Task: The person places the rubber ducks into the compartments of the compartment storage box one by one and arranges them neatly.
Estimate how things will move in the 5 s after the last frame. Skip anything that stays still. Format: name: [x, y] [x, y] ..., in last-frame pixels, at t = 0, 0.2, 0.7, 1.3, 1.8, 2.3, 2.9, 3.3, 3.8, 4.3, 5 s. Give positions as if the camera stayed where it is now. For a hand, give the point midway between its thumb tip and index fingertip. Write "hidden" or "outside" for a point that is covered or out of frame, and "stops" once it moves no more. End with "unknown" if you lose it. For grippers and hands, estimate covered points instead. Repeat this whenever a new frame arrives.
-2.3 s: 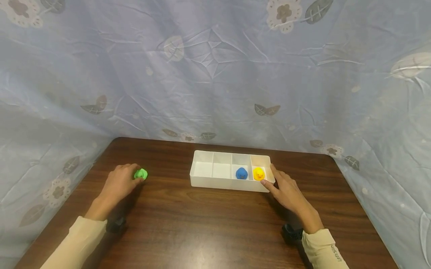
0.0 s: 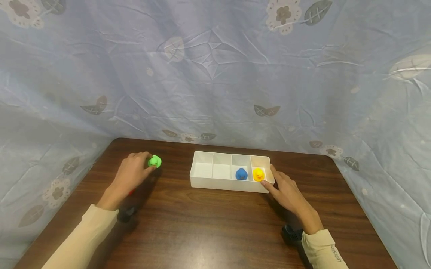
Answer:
green rubber duck: [155, 162] [158, 161] [165, 158] [180, 154] [189, 153] [197, 154] [206, 158] [211, 159] [215, 160] [220, 163] [223, 167]
left hand: [154, 162] [157, 162] [164, 159] [178, 155] [189, 155] [197, 156] [206, 159] [211, 161] [215, 162] [219, 166] [223, 169]

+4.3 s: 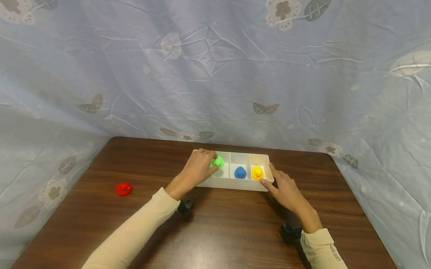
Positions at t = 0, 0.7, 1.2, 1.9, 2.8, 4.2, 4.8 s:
green rubber duck: [218, 162] [222, 165] [222, 165] [220, 171] stops
left hand: [217, 164] [222, 168] [222, 167] [220, 167] [221, 168] [180, 159] [157, 166]

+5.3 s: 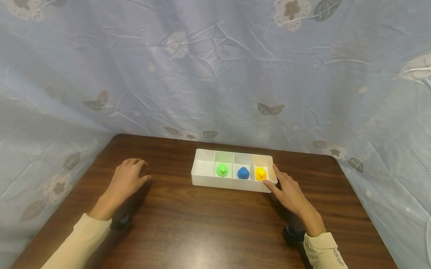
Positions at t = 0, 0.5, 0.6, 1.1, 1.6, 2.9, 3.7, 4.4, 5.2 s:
red rubber duck: [128, 184] [128, 184] [128, 184] [127, 183] [128, 184] [141, 170] [166, 158] [189, 155] [202, 159]
left hand: [149, 171] [139, 178] [138, 179] [131, 178] [129, 182] [143, 170] [166, 159] [189, 155] [203, 161]

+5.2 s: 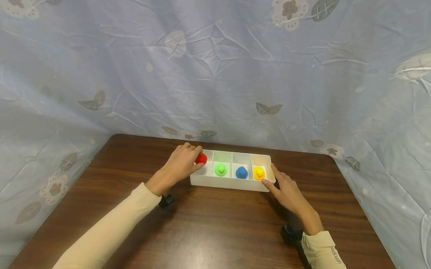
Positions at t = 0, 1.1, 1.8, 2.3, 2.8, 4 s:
red rubber duck: [201, 159] [206, 162] [202, 171] stops

